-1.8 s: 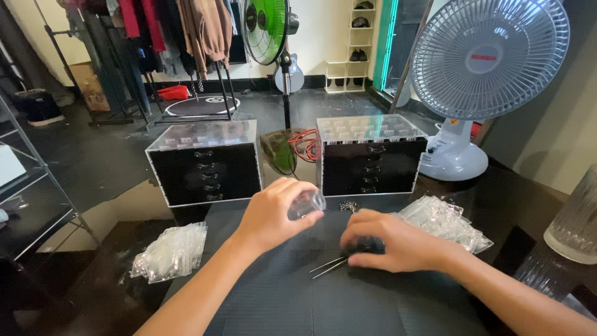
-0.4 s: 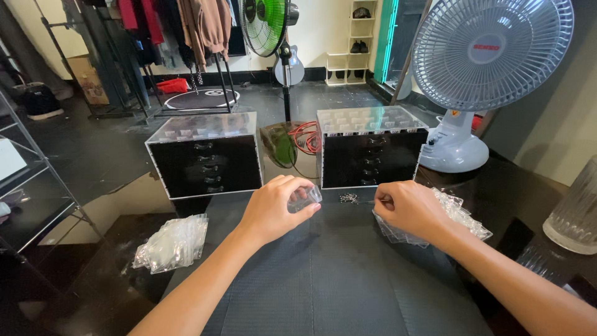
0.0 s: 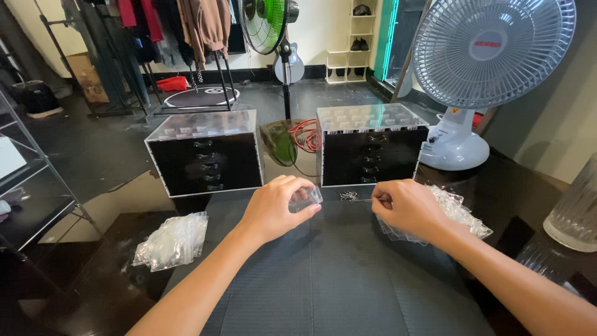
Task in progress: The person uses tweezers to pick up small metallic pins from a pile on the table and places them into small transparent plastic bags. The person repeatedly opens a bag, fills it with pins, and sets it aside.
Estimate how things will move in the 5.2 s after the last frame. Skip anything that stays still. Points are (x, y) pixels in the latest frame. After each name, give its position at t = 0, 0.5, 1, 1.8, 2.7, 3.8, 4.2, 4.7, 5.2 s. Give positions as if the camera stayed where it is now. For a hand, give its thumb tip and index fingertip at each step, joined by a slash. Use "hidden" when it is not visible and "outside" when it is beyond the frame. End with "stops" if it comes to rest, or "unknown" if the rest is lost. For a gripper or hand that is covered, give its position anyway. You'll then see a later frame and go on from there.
metal tweezers: (369, 200) (368, 199) (354, 199) (342, 245) stops
small clear plastic bag: (307, 197) (308, 200) (321, 205) (340, 218) (347, 223) (420, 201) hidden hidden hidden
small clear plastic bag: hidden hidden hidden hidden hidden hidden hidden (161, 236) (337, 225)
left hand: (316, 210)/(313, 192) (316, 213)/(314, 193) (335, 220)/(326, 196) (342, 211)/(339, 203) (340, 209)/(343, 207) (313, 195)/(316, 195) (161, 228)/(162, 232) (150, 233)/(150, 240) (335, 217)/(338, 222)
right hand: (373, 204)/(379, 207) (373, 204)/(376, 208) (365, 202)/(359, 203) (347, 212)/(345, 204) (349, 205)/(348, 207) (411, 196)/(406, 179) (386, 202)/(388, 204) (382, 206)/(383, 209) (357, 211)/(349, 212)

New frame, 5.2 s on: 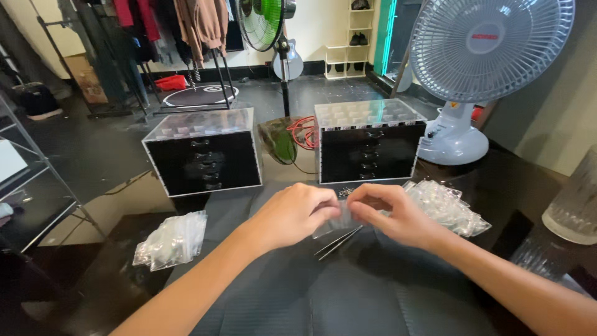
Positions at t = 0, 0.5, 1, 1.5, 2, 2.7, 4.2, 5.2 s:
metal tweezers: (340, 242) (340, 242) (340, 242) (340, 242) (333, 240) (371, 187) (370, 191) (376, 194)
small clear plastic bag: (334, 220) (340, 218) (337, 223) (336, 215) (312, 188) (306, 188) (310, 194) (310, 196)
left hand: (331, 213)/(335, 218) (342, 204)/(342, 197) (338, 203)/(337, 209) (342, 223)/(340, 206) (324, 204)/(319, 178) (319, 194)/(316, 179) (318, 204)/(318, 187) (318, 206)/(318, 190)
right hand: (353, 206)/(345, 207) (350, 204)/(345, 208) (347, 213)/(343, 217) (349, 207)/(342, 203) (342, 234)/(340, 232) (377, 191)/(379, 190) (377, 192)/(381, 192) (387, 193)/(388, 196)

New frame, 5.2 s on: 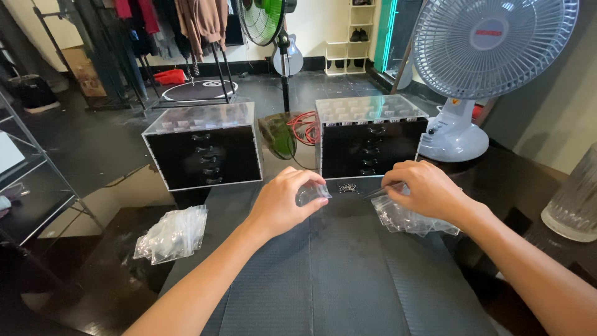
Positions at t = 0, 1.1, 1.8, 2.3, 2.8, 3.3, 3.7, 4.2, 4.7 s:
metal tweezers: (379, 191) (377, 184) (375, 184) (374, 189) (376, 184) (373, 182) (355, 193) (340, 231) (344, 244)
small clear plastic bag: (313, 193) (315, 194) (315, 194) (314, 198) (315, 198) (317, 200) (325, 202) (319, 197) (342, 212)
left hand: (321, 203)/(321, 186) (324, 205)/(323, 189) (325, 205)/(324, 189) (324, 209)/(323, 193) (325, 208)/(324, 194) (325, 210)/(325, 195) (338, 217)/(336, 192) (319, 178)/(321, 177) (339, 196)/(336, 191)
right hand: (389, 191)/(391, 194) (384, 184)/(389, 188) (379, 186)/(385, 188) (379, 192)/(385, 193) (387, 183)/(385, 184) (382, 181)/(381, 183) (362, 195)/(357, 197) (348, 224)/(345, 228) (353, 202)/(348, 194)

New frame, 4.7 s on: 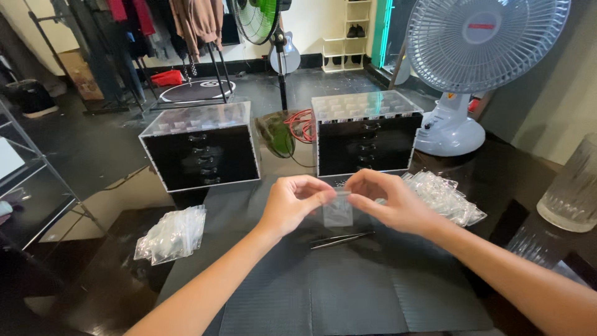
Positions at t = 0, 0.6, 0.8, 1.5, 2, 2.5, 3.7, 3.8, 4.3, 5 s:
small clear plastic bag: (338, 210) (348, 213) (349, 214) (408, 180) hidden hidden hidden hidden hidden hidden
small clear plastic bag: hidden hidden hidden hidden hidden (167, 241) (329, 216) (331, 214) (331, 220) (334, 216)
left hand: (335, 194)/(331, 189) (342, 199)/(340, 194) (342, 202)/(343, 195) (315, 179)/(319, 175) (185, 208)/(191, 218) (174, 254)/(165, 244) (336, 204)/(336, 200) (339, 205)/(336, 192) (337, 207)/(334, 209) (342, 222)/(329, 209)
right hand: (348, 200)/(343, 192) (349, 198)/(351, 199) (350, 199)/(352, 200) (408, 168)/(411, 167) (401, 174)/(405, 173) (379, 190)/(382, 195) (345, 205)/(340, 209) (346, 202)/(343, 213) (347, 209)/(345, 223) (339, 204)/(338, 206)

